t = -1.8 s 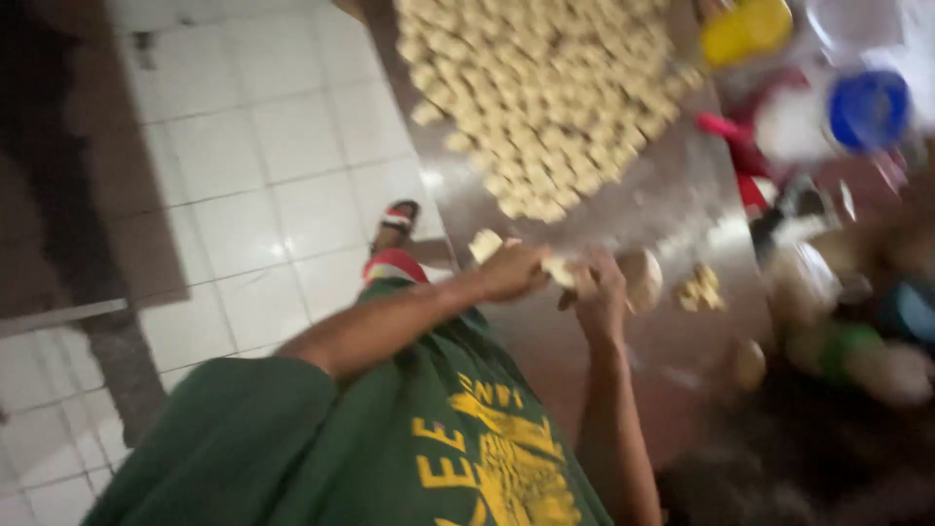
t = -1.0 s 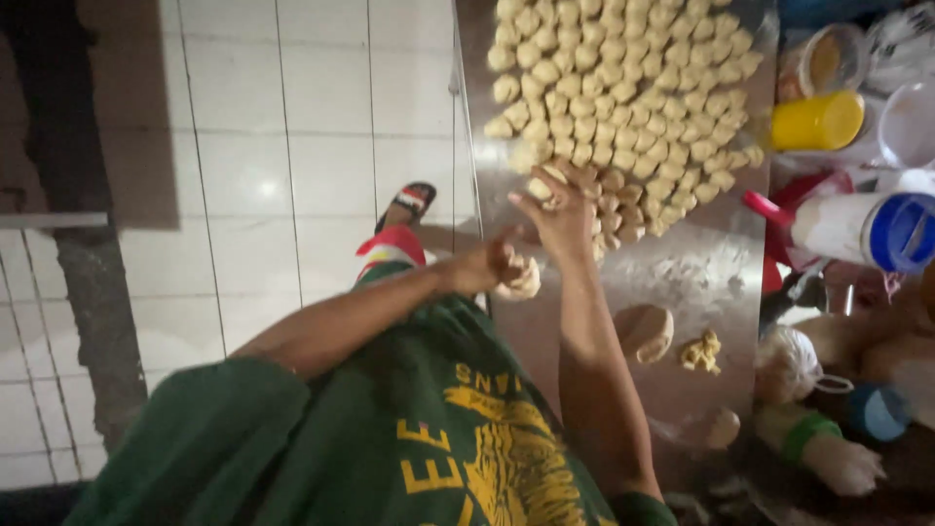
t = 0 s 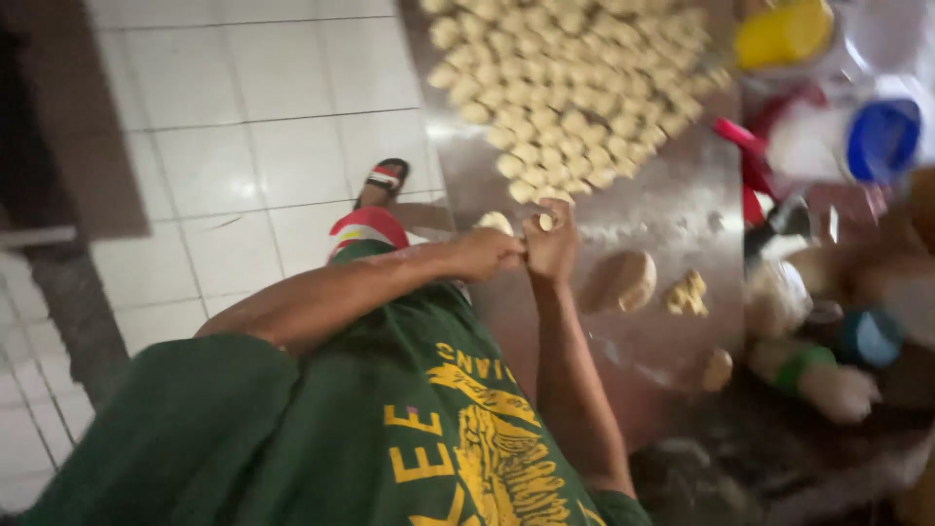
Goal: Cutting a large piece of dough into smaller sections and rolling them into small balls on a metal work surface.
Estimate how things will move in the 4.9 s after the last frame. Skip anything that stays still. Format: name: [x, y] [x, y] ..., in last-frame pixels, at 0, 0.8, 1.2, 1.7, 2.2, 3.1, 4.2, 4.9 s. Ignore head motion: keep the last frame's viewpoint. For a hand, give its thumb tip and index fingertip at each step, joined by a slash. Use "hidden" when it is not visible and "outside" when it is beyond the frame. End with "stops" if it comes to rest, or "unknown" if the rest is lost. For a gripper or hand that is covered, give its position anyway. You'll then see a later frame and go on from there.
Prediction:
short strip of pale dough: [498, 228] [509, 236] [490, 230] [475, 235] [523, 241] [479, 259] [498, 279] [476, 248]
left hand: [523, 266]/[514, 268] [525, 253]/[524, 246] [541, 257]/[529, 258] [476, 221]/[478, 220] [541, 262]/[544, 242] [490, 268]/[509, 225] [500, 279]/[509, 281] [469, 291]/[488, 193]
right hand: [528, 220]/[540, 203] [532, 240]/[547, 246] [548, 228]/[547, 232] [467, 203]/[479, 179] [558, 253]/[557, 272] [500, 213]/[513, 187] [499, 216]/[491, 220] [455, 252]/[470, 218]

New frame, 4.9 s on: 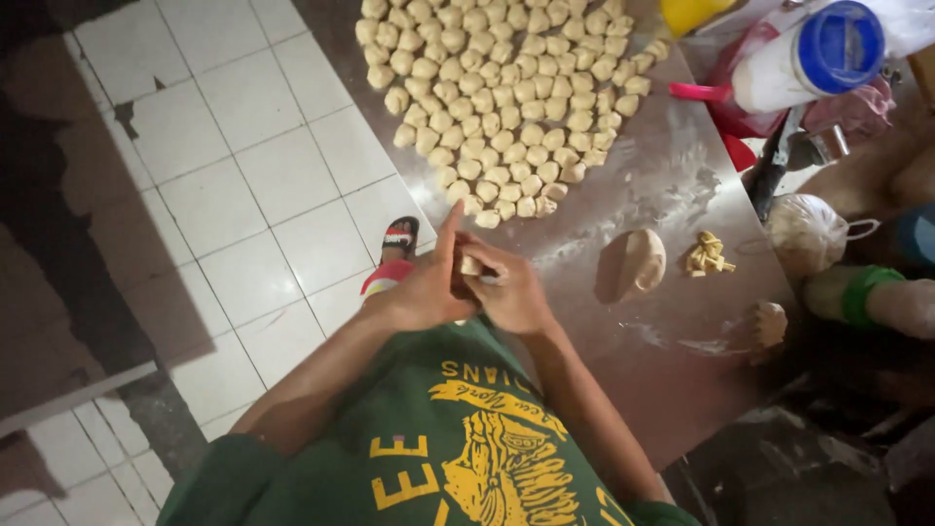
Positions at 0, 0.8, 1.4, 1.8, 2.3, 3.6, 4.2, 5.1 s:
short strip of pale dough: [467, 269] [543, 339] [521, 284] [547, 280] [546, 326] hidden [542, 278] [609, 400]
left hand: [473, 309]/[464, 217] [541, 340]/[548, 338] [510, 309]/[519, 260] [538, 298]/[517, 292] [555, 356]/[549, 292] [620, 424]/[614, 389] [522, 304]/[531, 280] [638, 386]/[637, 389]
right hand: [451, 278]/[454, 244] [530, 265]/[541, 250] [503, 283]/[512, 274] [534, 261]/[535, 270] [532, 273]/[527, 253] [553, 248]/[579, 245] [536, 282]/[549, 267] [577, 241]/[584, 228]

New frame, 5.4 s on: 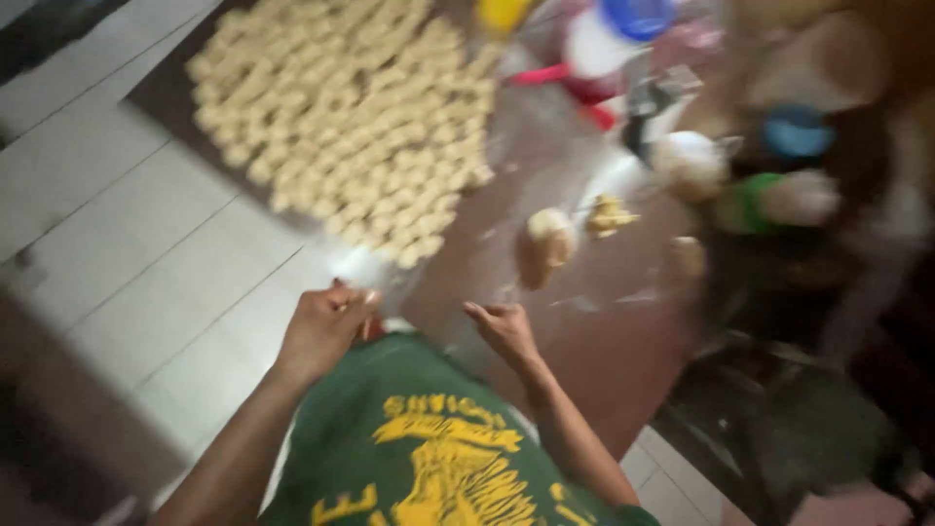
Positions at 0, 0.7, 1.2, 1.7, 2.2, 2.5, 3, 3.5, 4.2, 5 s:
large oval piece of dough: [549, 238] [549, 238] [549, 238] [549, 238] [549, 238] [549, 238] [548, 261] [517, 267] [507, 348] [545, 306]
left hand: [382, 301]/[375, 338] [351, 337]/[353, 264] [366, 317]/[371, 313] [369, 324]/[361, 329] [385, 302]/[388, 292] [480, 275]/[484, 272] [534, 253]/[555, 249] [483, 295]/[499, 263] [494, 344]/[504, 336] [562, 284]/[562, 250]
right hand: [468, 311]/[479, 327] [383, 296]/[384, 272] [371, 288]/[376, 273] [392, 284]/[404, 270] [445, 270]/[458, 258] [501, 342]/[508, 334] [575, 397]/[574, 394] [520, 315]/[545, 272] [510, 364]/[522, 344] [561, 286]/[598, 280]

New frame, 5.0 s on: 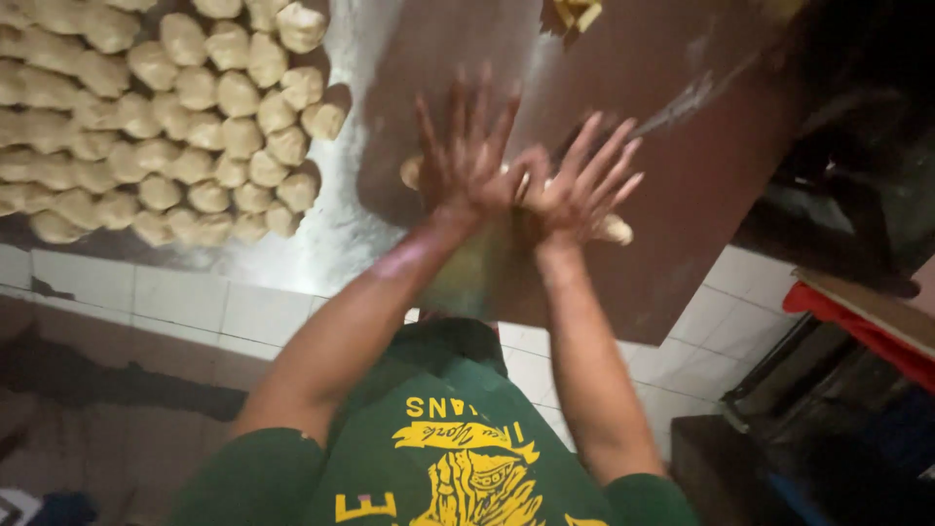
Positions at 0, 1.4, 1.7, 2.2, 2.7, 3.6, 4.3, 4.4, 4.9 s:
large oval piece of dough: [516, 202] [545, 150] [520, 203] [420, 339] [340, 393] [415, 331] [430, 322] [465, 310] [443, 309]
left hand: [535, 151]/[519, 90] [524, 57]/outside [472, 213]/[473, 164] [479, 378]/[490, 339] [413, 456]/[417, 427] [414, 342]/[367, 287] [442, 357]/[405, 281] [455, 340]/[470, 321] [491, 308]/[484, 292]
right hand: [538, 148]/[598, 115] [640, 91]/[716, 58] [580, 248]/[623, 219] [466, 398]/[478, 379] [417, 413]/[417, 389] [494, 273]/[512, 278] [429, 328]/[423, 311] [466, 318]/[470, 293] [475, 218]/[485, 224]

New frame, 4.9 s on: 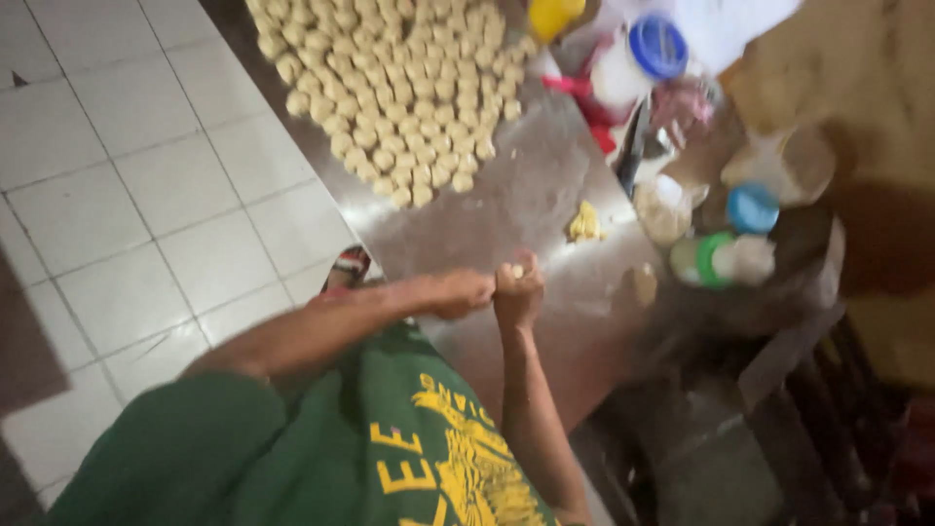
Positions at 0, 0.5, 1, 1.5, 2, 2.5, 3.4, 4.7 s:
large oval piece of dough: [467, 295] [440, 294] [511, 290] [455, 279] [506, 292] [459, 300] [471, 279] [460, 329]
left hand: [503, 301]/[494, 302] [470, 299]/[472, 227] [522, 289]/[500, 297] [493, 290]/[485, 240] [514, 300]/[504, 301] [528, 321]/[524, 315] [511, 290]/[497, 294] [517, 331]/[502, 330]
right hand: [510, 268]/[513, 273] [454, 282]/[456, 267] [517, 272]/[512, 264] [500, 231]/[516, 211] [519, 284]/[516, 277] [505, 241]/[515, 227] [524, 259]/[519, 262] [494, 263]/[508, 239]

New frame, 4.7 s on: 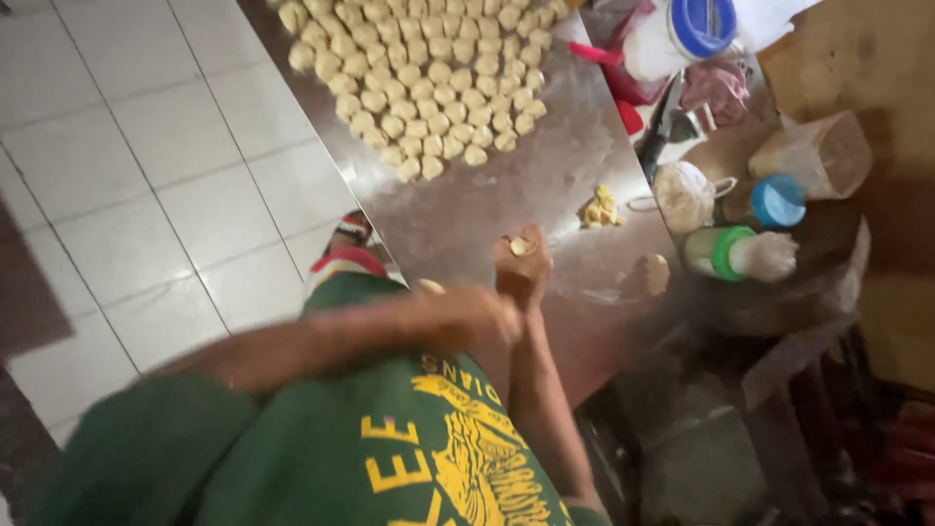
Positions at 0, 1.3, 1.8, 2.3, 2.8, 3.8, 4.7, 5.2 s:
large oval piece of dough: [465, 301] [519, 346] [479, 264] [493, 266] hidden hidden hidden hidden
left hand: [523, 309]/[508, 305] [526, 366]/[519, 351] [473, 278]/[470, 230] [479, 282]/[461, 282] [439, 229]/[432, 257] [383, 277]/[377, 263] [407, 253]/[446, 241] [420, 261]/[460, 246]
right hand: [506, 235]/[524, 212] [474, 225]/[474, 217] [465, 257]/[476, 251] [491, 247]/[492, 260] [472, 227]/[488, 196] [479, 324]/[473, 349] [355, 397]/[359, 400] [205, 431]/[214, 423]

